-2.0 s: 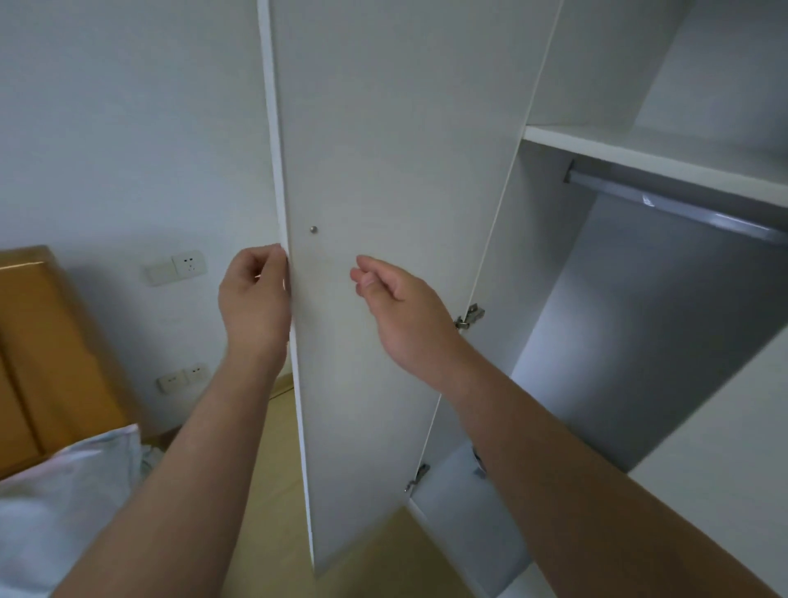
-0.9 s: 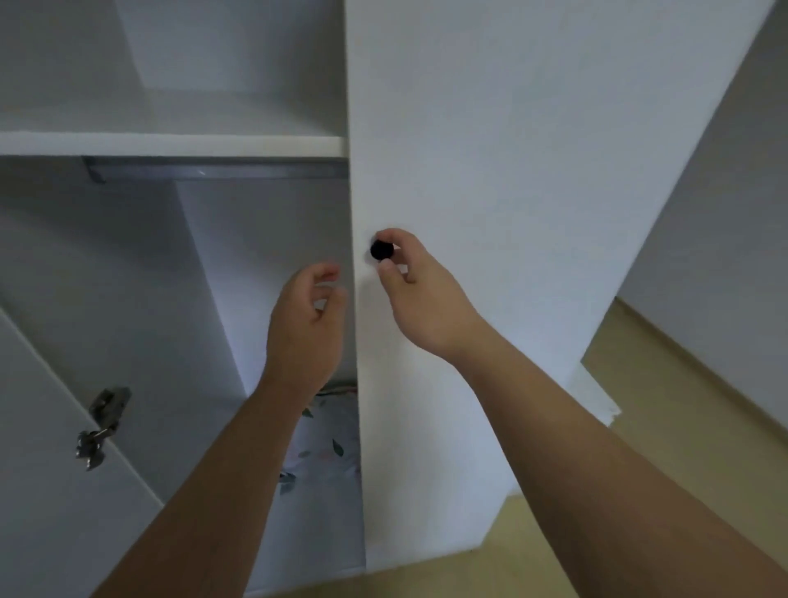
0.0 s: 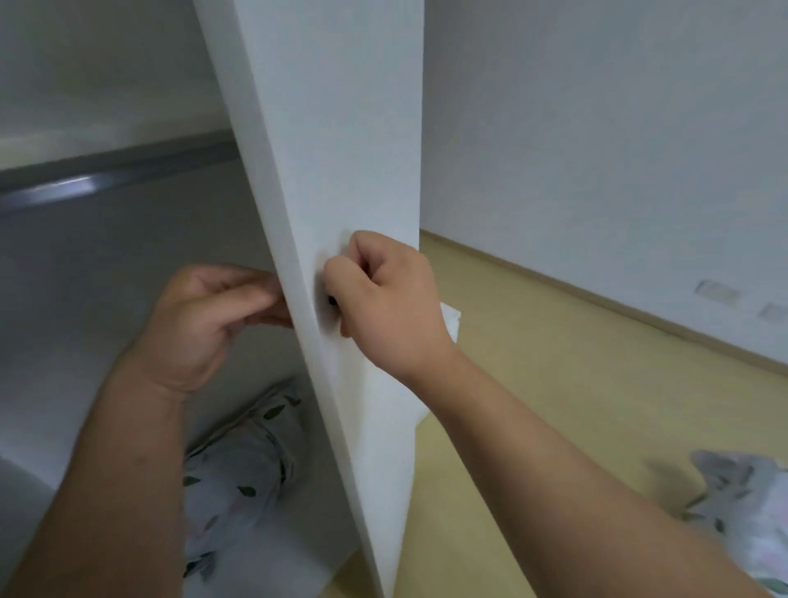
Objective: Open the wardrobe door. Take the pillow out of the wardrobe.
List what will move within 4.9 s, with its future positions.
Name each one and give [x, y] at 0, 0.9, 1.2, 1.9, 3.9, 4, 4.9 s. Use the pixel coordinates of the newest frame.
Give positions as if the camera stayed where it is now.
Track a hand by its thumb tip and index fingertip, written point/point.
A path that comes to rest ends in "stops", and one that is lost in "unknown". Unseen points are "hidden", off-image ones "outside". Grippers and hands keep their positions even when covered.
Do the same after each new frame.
white wardrobe door with black knob: [351, 210] [503, 222] [507, 226] [375, 463] stops
white floral pillow: [240, 475] [240, 475] [240, 475] [240, 475] hidden [261, 462] [348, 479]
left hand: [297, 293]/[303, 292] [566, 305]/[581, 270] [538, 309]/[556, 285] [317, 421]/[326, 420] unknown
right hand: [336, 270]/[360, 297] [680, 256]/[638, 292] [702, 271]/[680, 286] [341, 373]/[343, 394] [267, 501]/[264, 511] [271, 504]/[269, 514] [371, 504]/[373, 465]

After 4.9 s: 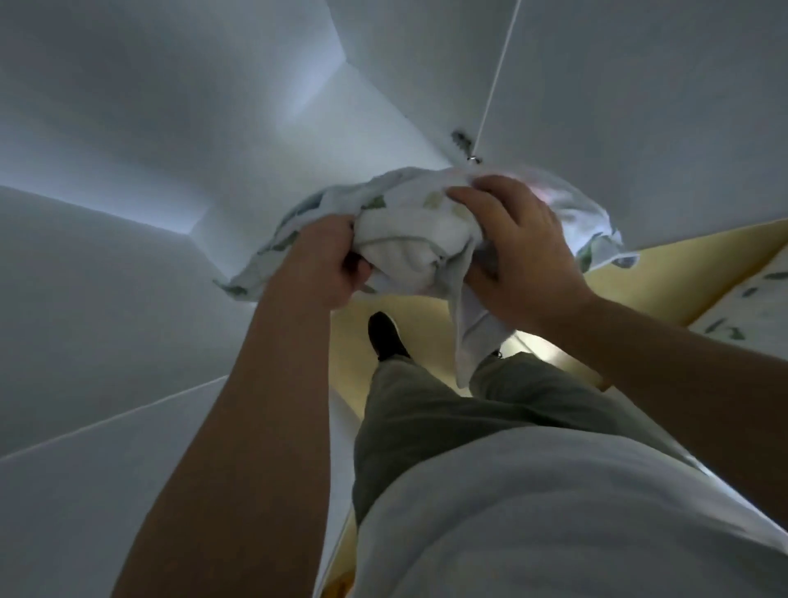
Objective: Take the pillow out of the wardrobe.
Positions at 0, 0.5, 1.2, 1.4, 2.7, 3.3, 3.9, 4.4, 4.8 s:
white wardrobe door with black knob: [105, 506] [105, 506] [105, 506] [105, 506] outside hidden hidden hidden hidden
left hand: [364, 220]/[378, 217] [456, 389]/[448, 325] [578, 545]/[615, 529] outside unknown
right hand: [454, 258]/[458, 191] [604, 341]/[549, 286] unknown

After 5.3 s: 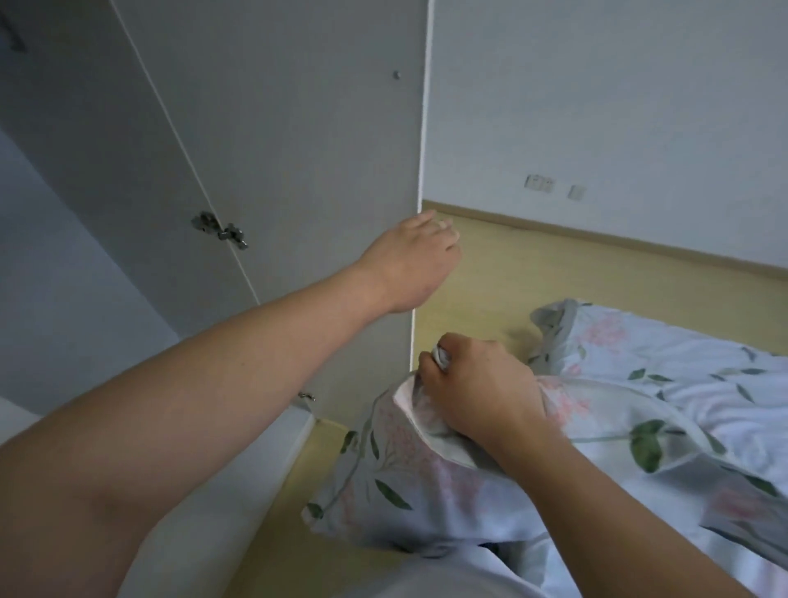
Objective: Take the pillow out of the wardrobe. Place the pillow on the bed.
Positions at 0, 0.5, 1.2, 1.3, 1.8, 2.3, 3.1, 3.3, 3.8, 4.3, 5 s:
white wardrobe door with black knob: [308, 160] [303, 145] [84, 197] [52, 209] [25, 235] [27, 236] [279, 203] hidden hidden hidden hidden
white floral pillow: [511, 462] [541, 467] [414, 469] [389, 470] [313, 462] [304, 416] [467, 247] [496, 208] [546, 150] [624, 128] [782, 109]
left hand: [425, 256]/[446, 249] [419, 248]/[412, 257] [203, 358]/[203, 339] [172, 363]/[177, 335] [114, 355]/[134, 323] [97, 347]/[115, 317] [444, 221]/[447, 218] [477, 194]/[486, 184] [541, 133]/[548, 126] [633, 103]/[639, 97] outside
right hand: [428, 346]/[456, 371] [471, 337]/[497, 368] [323, 363]/[351, 389] [298, 362]/[329, 388] [228, 362]/[257, 384] [226, 336]/[252, 353] [443, 184]/[456, 179] [491, 171]/[507, 156] [574, 158]/[601, 125] [658, 152]/[694, 135] outside

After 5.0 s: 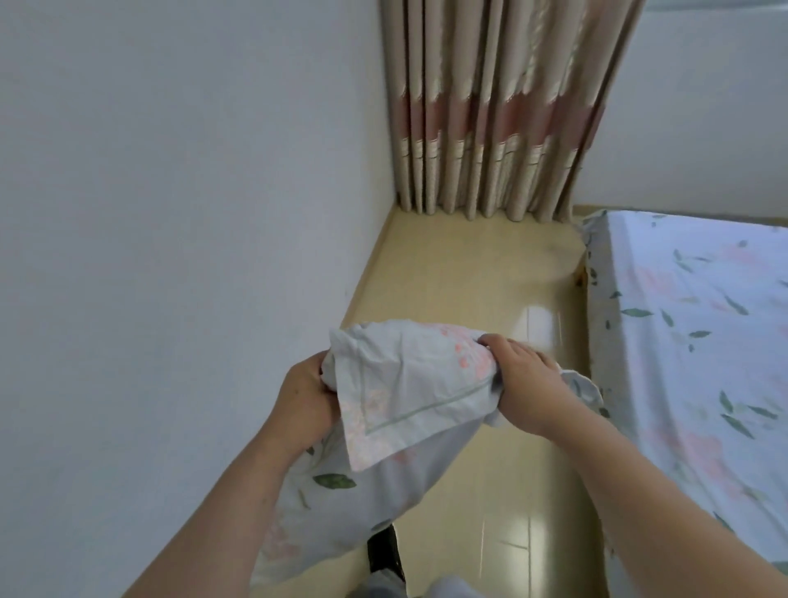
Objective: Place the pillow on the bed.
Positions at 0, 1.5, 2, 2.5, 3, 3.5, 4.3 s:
white floral pillow: [394, 419] [609, 54] [728, 18] outside outside outside outside
left hand: [356, 382]/[360, 376] [612, 17]/[617, 6] outside outside outside outside outside
right hand: [492, 395]/[476, 346] [634, 90]/[661, 97] [753, 38]/[745, 65] outside outside outside outside

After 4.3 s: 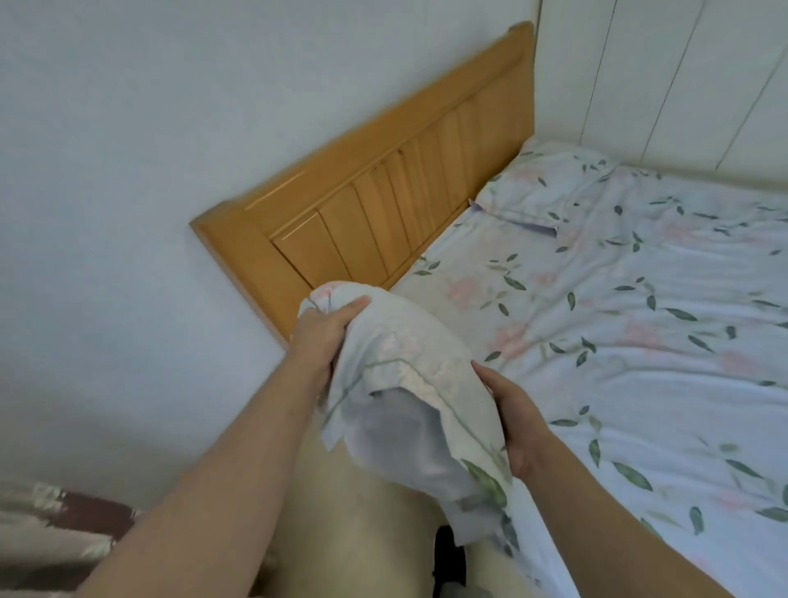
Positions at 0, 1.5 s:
white floral pillow: [412, 388] [456, 275]
left hand: [374, 291]/[342, 300] [399, 301]/[401, 309]
right hand: [461, 370]/[435, 377] [472, 330]/[466, 339]

